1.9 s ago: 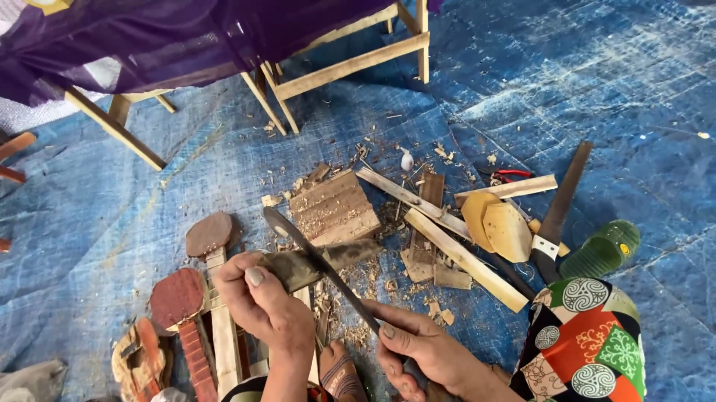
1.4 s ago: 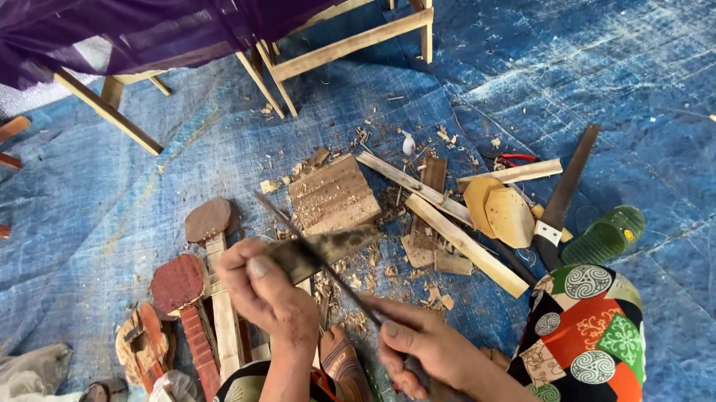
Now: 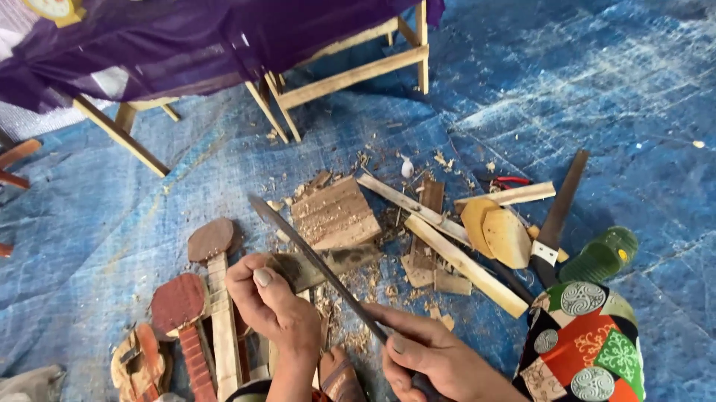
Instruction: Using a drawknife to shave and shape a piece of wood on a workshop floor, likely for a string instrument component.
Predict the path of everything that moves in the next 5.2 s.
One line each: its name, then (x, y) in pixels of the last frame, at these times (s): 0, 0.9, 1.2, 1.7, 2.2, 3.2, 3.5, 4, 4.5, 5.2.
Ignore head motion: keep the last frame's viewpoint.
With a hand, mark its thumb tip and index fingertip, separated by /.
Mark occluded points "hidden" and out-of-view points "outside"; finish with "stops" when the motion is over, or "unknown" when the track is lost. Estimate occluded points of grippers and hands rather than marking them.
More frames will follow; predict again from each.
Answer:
left hand: (261, 276)/(263, 262) (267, 271)/(268, 260) (261, 271)/(262, 260) (260, 271)/(263, 259) (266, 271)/(269, 259) (264, 273)/(267, 259) (262, 268)/(268, 257) (254, 273)/(260, 258) (241, 270)/(253, 260) (249, 267)/(259, 244)
right hand: (391, 342)/(359, 309) (381, 334)/(355, 308) (398, 346)/(362, 314) (389, 342)/(356, 303) (384, 329)/(359, 302) (382, 328)/(356, 302) (400, 345)/(366, 310) (397, 344)/(365, 307) (389, 341)/(356, 306) (373, 332)/(349, 298)

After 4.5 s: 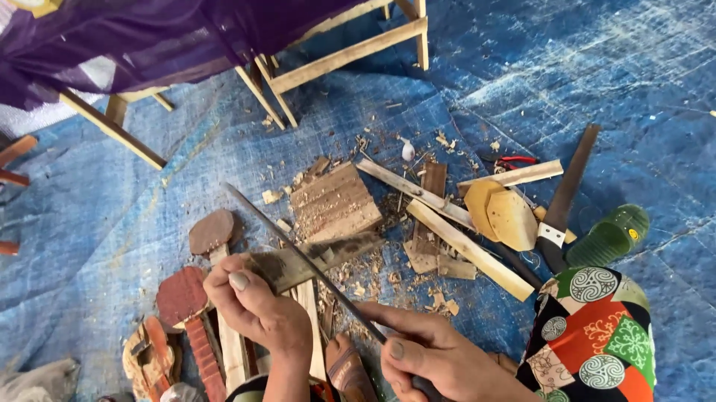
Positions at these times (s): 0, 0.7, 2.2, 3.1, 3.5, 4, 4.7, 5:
hooked billhook knife: (320, 276) (335, 286) (342, 273) (335, 285) (333, 285) (345, 277) (372, 280) (354, 260)
left hand: (233, 277)/(246, 266) (242, 274)/(251, 249) (244, 274)/(252, 257) (240, 280)/(251, 263) (243, 280)/(253, 260) (239, 278)/(251, 256) (236, 270)/(251, 251) (250, 277)/(259, 255)
right hand: (388, 344)/(354, 308) (372, 333)/(348, 298) (384, 320)/(360, 296) (377, 334)/(354, 302) (379, 332)/(353, 305) (386, 325)/(363, 297) (391, 306)/(375, 283) (390, 314)/(368, 281)

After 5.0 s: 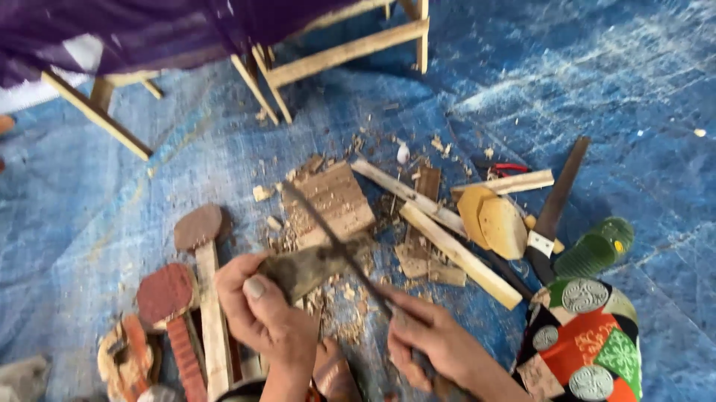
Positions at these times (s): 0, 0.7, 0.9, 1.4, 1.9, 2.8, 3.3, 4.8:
dark-stained wooden slat: (311, 266) (310, 264) (317, 266) (324, 270) (307, 279) (332, 266) (327, 266) (313, 269)
hooked billhook knife: (355, 267) (394, 300) (349, 307) (302, 309) (281, 335) (282, 334) (251, 350) (342, 306)
left hand: (252, 282)/(261, 260) (162, 307)/(197, 279) (188, 300)/(209, 290) (230, 298)/(234, 308) (260, 280)/(209, 301) (202, 304)/(188, 244) (203, 298)/(165, 243) (186, 294)/(157, 238)
right hand: (392, 322)/(368, 289) (423, 345)/(403, 332) (391, 368)/(370, 348) (370, 369)/(363, 358) (356, 396)/(356, 396) (364, 384)/(358, 383) (368, 375)/(362, 372) (374, 348)/(373, 339)

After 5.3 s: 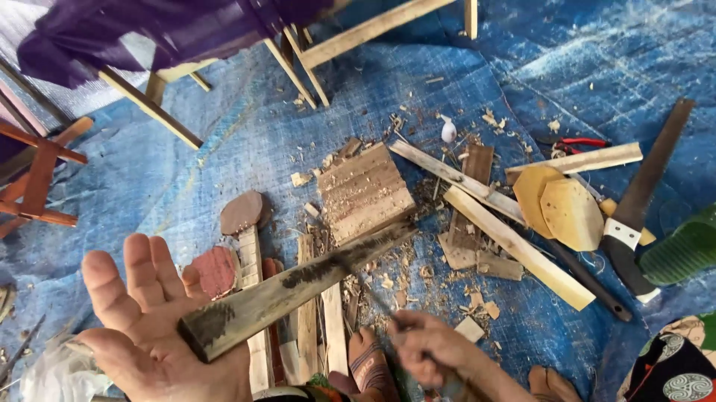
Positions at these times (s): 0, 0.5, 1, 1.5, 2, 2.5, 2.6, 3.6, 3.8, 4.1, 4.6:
dark-stained wooden slat: (289, 290) (289, 295) (299, 290) (304, 262) (300, 276) (297, 261) (283, 259) (288, 272) (288, 269) (283, 273) (281, 273)
hooked billhook knife: (376, 299) (309, 325) (313, 326) (414, 307) (300, 315) (293, 311) (353, 280) (324, 300) (281, 323) (311, 302) (297, 318)
left hand: (93, 337)/(98, 256) (80, 354)/(96, 265) (72, 362)/(116, 295) (111, 253)/(154, 234) (81, 295)/(131, 268) (71, 290)/(142, 250) (60, 283)/(130, 245) (70, 297)/(127, 263) (67, 296)/(131, 259) (54, 292)/(122, 261) (56, 297)/(124, 260)
right hand: (401, 339)/(387, 327) (377, 390)/(373, 378) (384, 391)/(371, 386) (408, 313)/(411, 311) (371, 369)/(363, 362) (374, 341)/(354, 322) (386, 328)/(380, 318) (380, 357)/(377, 353) (370, 342)/(347, 342) (376, 369)/(364, 356) (365, 384)/(352, 376)

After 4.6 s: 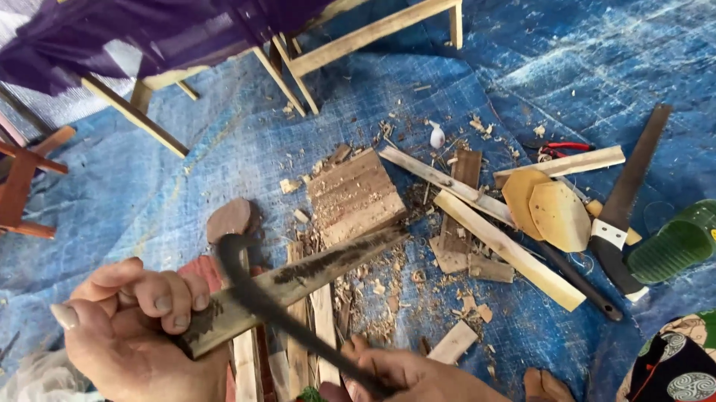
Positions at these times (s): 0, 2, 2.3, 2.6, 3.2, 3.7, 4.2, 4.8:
dark-stained wooden slat: (284, 286) hidden (301, 289) (308, 293) (301, 285) (292, 286) stops
hooked billhook knife: (296, 331) (313, 307) (330, 312) (347, 318) (346, 312) (341, 308) (350, 304) (347, 302)
right hand: (365, 398)/(352, 390) (385, 357)/(369, 356) unknown

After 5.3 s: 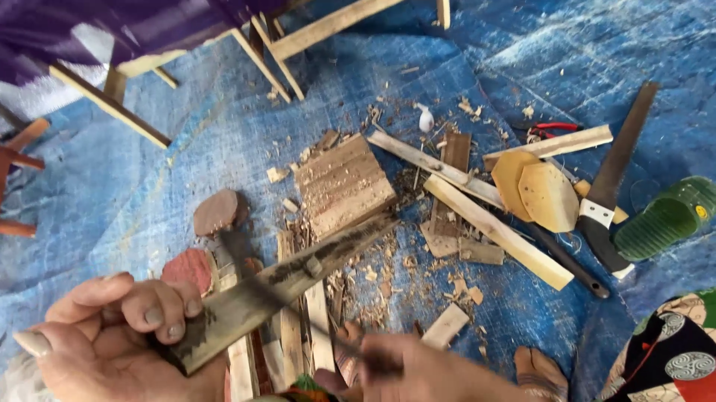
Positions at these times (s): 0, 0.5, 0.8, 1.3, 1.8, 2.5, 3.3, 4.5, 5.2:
dark-stained wooden slat: (273, 289) (277, 299) (278, 297) (267, 300) (264, 294) (271, 308) (282, 296) (270, 308) (265, 324)
hooked billhook knife: (304, 320) (306, 331) (339, 309) (337, 309) (365, 339) (345, 317) (350, 304) (359, 307) (388, 295)
left hand: (28, 332)/(110, 292) (47, 331)/(123, 293) (45, 335)/(121, 289) (20, 343)/(94, 295) (14, 351)/(104, 297) (38, 346)/(109, 297) (52, 336)/(122, 292) (27, 372)/(103, 312) (12, 395)/(111, 300)
right hand: (363, 377)/(355, 380) (364, 395)/(368, 393) (372, 376)/(378, 370) (373, 369)/(378, 362) (372, 391)/(367, 374) (374, 371)/(383, 368) (373, 356)/(382, 352) (378, 353)/(384, 357) (408, 331)/(409, 333)

